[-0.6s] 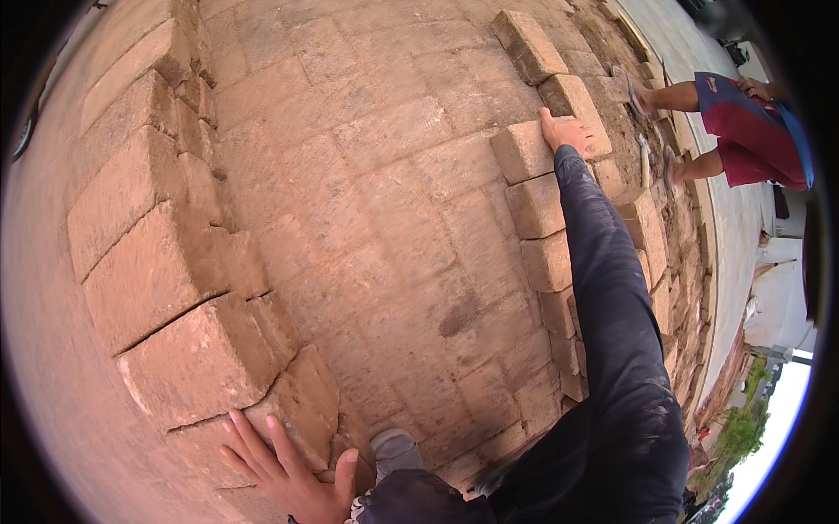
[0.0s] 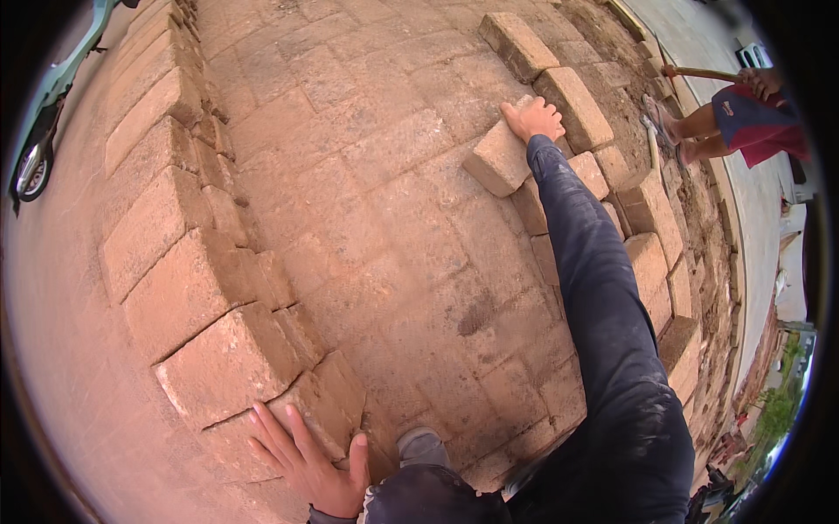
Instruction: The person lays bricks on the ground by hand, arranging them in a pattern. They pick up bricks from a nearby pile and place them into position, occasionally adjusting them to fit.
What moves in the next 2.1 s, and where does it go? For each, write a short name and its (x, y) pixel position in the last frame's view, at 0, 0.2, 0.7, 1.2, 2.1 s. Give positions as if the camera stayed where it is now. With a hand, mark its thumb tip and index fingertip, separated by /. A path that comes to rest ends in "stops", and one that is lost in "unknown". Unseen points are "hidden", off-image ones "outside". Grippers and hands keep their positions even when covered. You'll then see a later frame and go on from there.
tan rectangular paving brick: (509, 148) (475, 181) (453, 365) (465, 379) (372, 456)
left hand: (356, 435)/(283, 407) (341, 435)/(284, 401) (316, 421)/(267, 385) (321, 396)/(270, 367) (390, 472)/(330, 477)
right hand: (503, 107)/(537, 104) (444, 149)/(471, 120) (437, 389)/(410, 355) (473, 402)/(446, 356) (408, 449)/(422, 408)

